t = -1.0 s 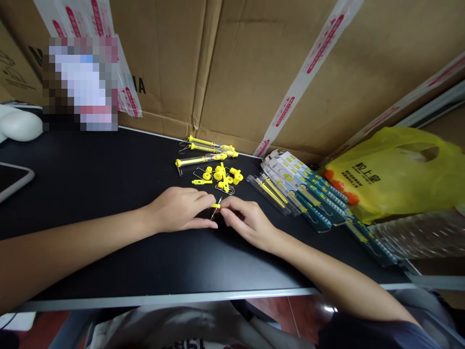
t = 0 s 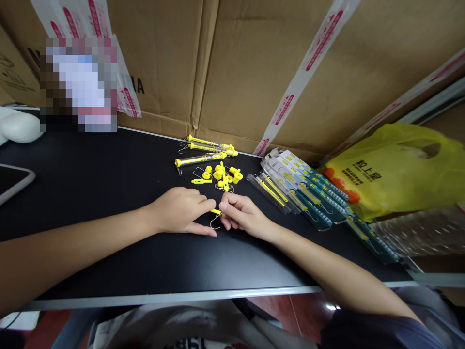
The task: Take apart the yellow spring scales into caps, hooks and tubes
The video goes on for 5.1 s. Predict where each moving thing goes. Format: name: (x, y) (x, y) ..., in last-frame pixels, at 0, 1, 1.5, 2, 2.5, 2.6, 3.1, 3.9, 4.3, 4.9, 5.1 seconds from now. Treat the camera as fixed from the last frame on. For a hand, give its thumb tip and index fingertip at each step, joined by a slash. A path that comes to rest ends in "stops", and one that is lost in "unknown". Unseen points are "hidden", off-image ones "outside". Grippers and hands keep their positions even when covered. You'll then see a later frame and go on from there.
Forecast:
yellow plunger rod with spring: (215, 211) (215, 217) (216, 221) (217, 227) (218, 224) (218, 225) (218, 223) (219, 226) (217, 258) (216, 228) (217, 223)
metal wire hook: (214, 222) (213, 226) (215, 230) (217, 237) (219, 235) (219, 237) (220, 235) (220, 237) (232, 205) (248, 183) (244, 190)
left hand: (216, 233)/(202, 212) (215, 238)/(202, 215) (218, 240)/(202, 219) (220, 249)/(205, 223) (221, 250)/(209, 226) (222, 255)/(210, 231) (226, 250)/(208, 229) (225, 253)/(204, 234) (227, 267)/(202, 252) (221, 237)/(202, 228) (217, 226)/(205, 224)
right hand: (220, 204)/(228, 216) (218, 211)/(229, 223) (219, 215)/(230, 227) (218, 221)/(231, 237) (221, 214)/(231, 234) (222, 216)/(232, 236) (223, 212)/(231, 232) (226, 213)/(231, 234) (239, 189)/(242, 208) (250, 175)/(256, 182) (245, 181)/(251, 188)

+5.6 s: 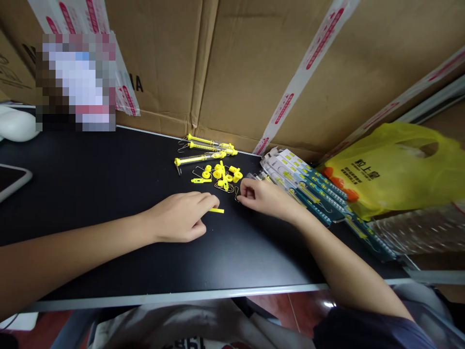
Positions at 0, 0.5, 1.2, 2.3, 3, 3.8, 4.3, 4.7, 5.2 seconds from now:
yellow plunger rod with spring: (216, 210) (218, 201) (221, 201) (213, 208) (213, 203) (218, 210) (227, 199) (227, 205) (257, 188)
yellow end cap: hidden hidden hidden (221, 209) (236, 181) stops
left hand: (198, 217)/(214, 211) (197, 210)/(217, 203) (200, 213)/(232, 193) (213, 211)/(210, 210) (213, 206)/(210, 203) (216, 212)/(211, 212) (214, 207)/(216, 202) (213, 207)/(218, 196) (210, 209)/(217, 199)
right hand: (241, 197)/(245, 198) (240, 191)/(241, 194) (224, 206)/(227, 207) (220, 217)/(221, 209) (239, 186)/(233, 179) (224, 218)/(221, 214) (233, 196)/(240, 199) (232, 207)/(238, 209) (260, 195)/(266, 192)

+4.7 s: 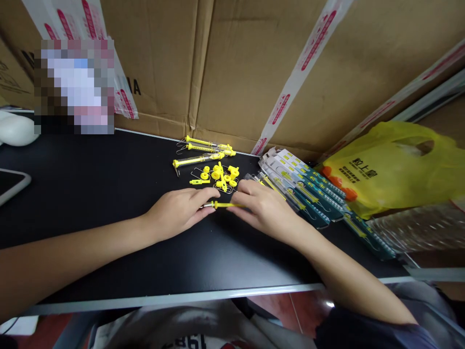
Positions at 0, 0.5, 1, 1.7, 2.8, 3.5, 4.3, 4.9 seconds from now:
yellow plunger rod with spring: (225, 206) (255, 189) (256, 189) hidden (265, 197) stops
yellow spring scale: (201, 159) (201, 159) (201, 159) (206, 157) (201, 194) (186, 203) (183, 205) (182, 205)
left hand: (211, 207)/(216, 196) (209, 210)/(216, 200) (206, 200)/(206, 199) (204, 162)/(201, 153) (197, 200)/(207, 186) (200, 210)/(215, 200) stops
right hand: (230, 207)/(237, 209) (258, 195)/(265, 192) (255, 192)/(263, 189) (235, 194)/(242, 194) (234, 186)/(235, 208) (222, 201)/(228, 220) (219, 209)/(224, 217) (221, 206)/(226, 217)

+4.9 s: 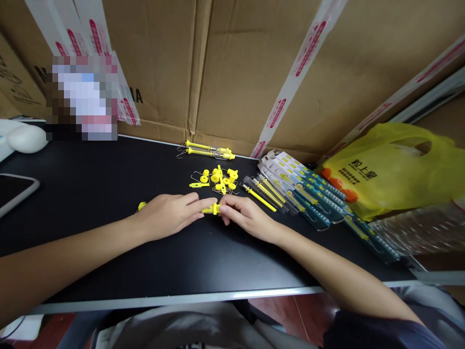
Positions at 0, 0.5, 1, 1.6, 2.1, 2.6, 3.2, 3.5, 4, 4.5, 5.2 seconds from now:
left hand: (200, 214)/(214, 201) (199, 216)/(215, 204) (199, 218)/(215, 206) (200, 219)/(213, 208) (200, 219)/(213, 209) (201, 210)/(204, 193) (200, 216)/(200, 202) stops
right hand: (219, 208)/(224, 219) (218, 215)/(221, 217) (221, 222)/(222, 217) (219, 224)/(222, 220) (219, 224)/(221, 218) (223, 205)/(231, 217) (222, 222)/(228, 219) (221, 224)/(227, 214) (224, 220)/(227, 218) stops

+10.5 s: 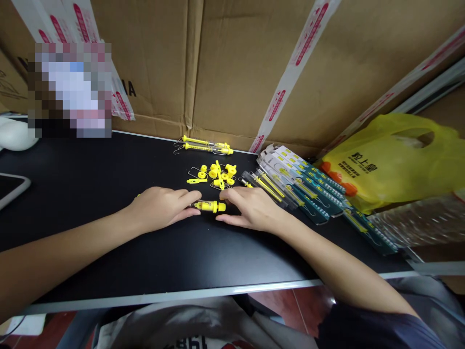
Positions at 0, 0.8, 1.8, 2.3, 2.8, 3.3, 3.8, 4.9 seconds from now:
yellow screw nut cap: (222, 207) (222, 206) (222, 206) (223, 206) (224, 203) (221, 201) (213, 191) (215, 183)
right hand: (218, 219)/(221, 202) (220, 214)/(223, 207) (219, 213)/(222, 204) (220, 212)/(224, 207) (221, 208)/(227, 204) (223, 205)/(227, 198) (221, 205)/(211, 200) (211, 221)/(215, 210)

